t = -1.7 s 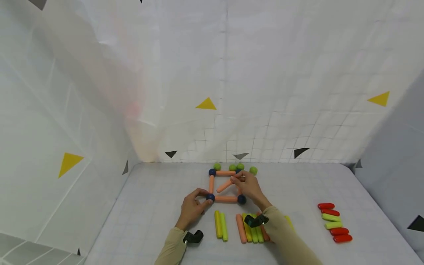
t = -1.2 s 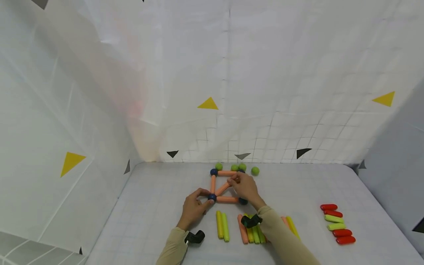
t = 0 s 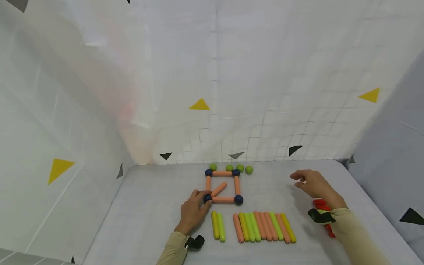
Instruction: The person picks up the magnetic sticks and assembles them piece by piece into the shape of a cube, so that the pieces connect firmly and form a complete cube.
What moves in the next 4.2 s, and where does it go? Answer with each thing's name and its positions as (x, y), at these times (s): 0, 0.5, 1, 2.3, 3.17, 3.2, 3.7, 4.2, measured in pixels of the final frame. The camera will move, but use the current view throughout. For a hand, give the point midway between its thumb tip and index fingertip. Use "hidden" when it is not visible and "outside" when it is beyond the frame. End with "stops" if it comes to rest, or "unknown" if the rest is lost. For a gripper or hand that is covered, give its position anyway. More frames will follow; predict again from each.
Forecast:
short red magnetic stick: (319, 202) (320, 202) (307, 189) (232, 175) (229, 177) stops
right hand: (298, 183) (325, 201) (312, 191) (236, 176) stops

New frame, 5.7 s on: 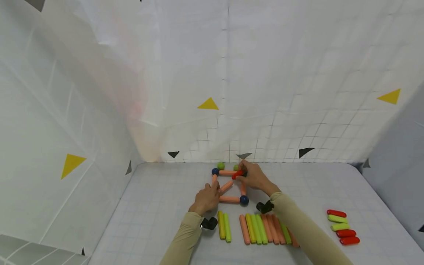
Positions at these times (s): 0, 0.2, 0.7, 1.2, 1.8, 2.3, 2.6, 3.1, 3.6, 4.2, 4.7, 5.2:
long yellow magnetic stick: (221, 225) (221, 225) (221, 225) (221, 225) (221, 225) (221, 225) (221, 225) (221, 225) (222, 224) (228, 221) (229, 222) (230, 208)
long lime magnetic stick: (227, 228) (227, 228) (227, 228) (227, 228) (227, 228) (227, 228) (227, 228) (227, 228) (229, 233) hidden hidden (240, 230)
right hand: (241, 174) (239, 176) (240, 178) (240, 179) (238, 179) (245, 174) (248, 176) (236, 210) (229, 226) (233, 219) (236, 230) (236, 216)

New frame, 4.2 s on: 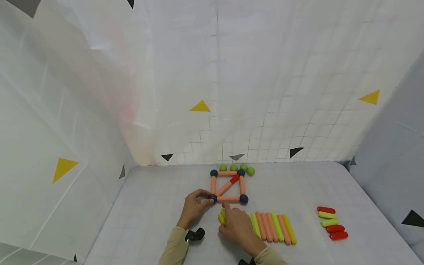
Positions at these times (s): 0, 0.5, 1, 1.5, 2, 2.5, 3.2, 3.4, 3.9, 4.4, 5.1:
long yellow magnetic stick: (223, 221) (224, 222) (224, 208) (221, 183) (214, 188) stops
green magnetic ball: (223, 168) (223, 168) (223, 168) (223, 168) (223, 168) (223, 168) (223, 168) (223, 168) (221, 165) (220, 161) (214, 169)
right hand: (227, 219) (231, 229) (229, 216) (225, 185) (218, 188) (216, 189) (232, 165) (229, 164) (225, 167) (224, 161) (219, 169)

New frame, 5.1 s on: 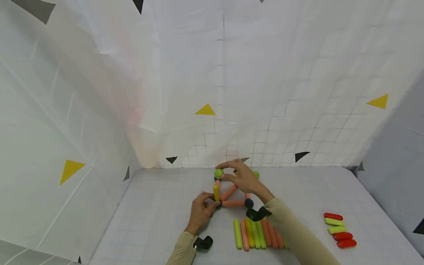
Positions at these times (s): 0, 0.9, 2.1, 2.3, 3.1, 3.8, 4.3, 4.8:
long lime magnetic stick: (238, 234) (238, 234) (231, 236) (231, 226) (236, 181) stops
green magnetic ball: (219, 174) (216, 182) stops
left hand: (223, 200) (224, 200) (221, 182) (222, 181) (223, 182) (228, 181) (231, 183) (231, 183)
right hand: (223, 173) (223, 180) (237, 230) (238, 221) (245, 180) (245, 181) (258, 174) (261, 173)

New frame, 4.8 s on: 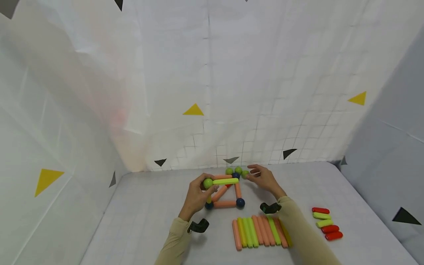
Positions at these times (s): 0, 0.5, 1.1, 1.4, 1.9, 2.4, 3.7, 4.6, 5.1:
long pink magnetic stick: (237, 235) (237, 235) (237, 235) (237, 235) (237, 235) (237, 235) (243, 197) (241, 192) (242, 191)
right hand: (251, 172) (250, 175) (251, 177) (249, 179) (248, 179) (243, 221) (246, 194) (245, 190) (260, 191)

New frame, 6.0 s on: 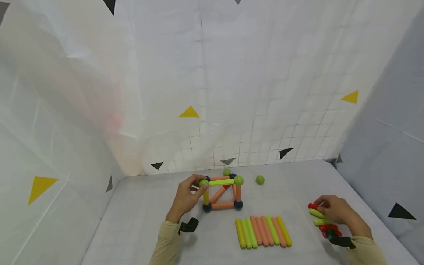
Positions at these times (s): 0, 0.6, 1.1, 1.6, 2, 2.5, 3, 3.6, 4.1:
short red magnetic stick: (315, 207) (280, 192) (237, 199) (213, 193) stops
long lime magnetic stick: (246, 233) (246, 233) (246, 233) (246, 233) (246, 233) (246, 233) (245, 237) (246, 243) (231, 206)
right hand: (321, 208) (284, 194) (243, 200) (218, 194) (219, 192) (237, 211) (245, 230) (242, 233) (232, 207)

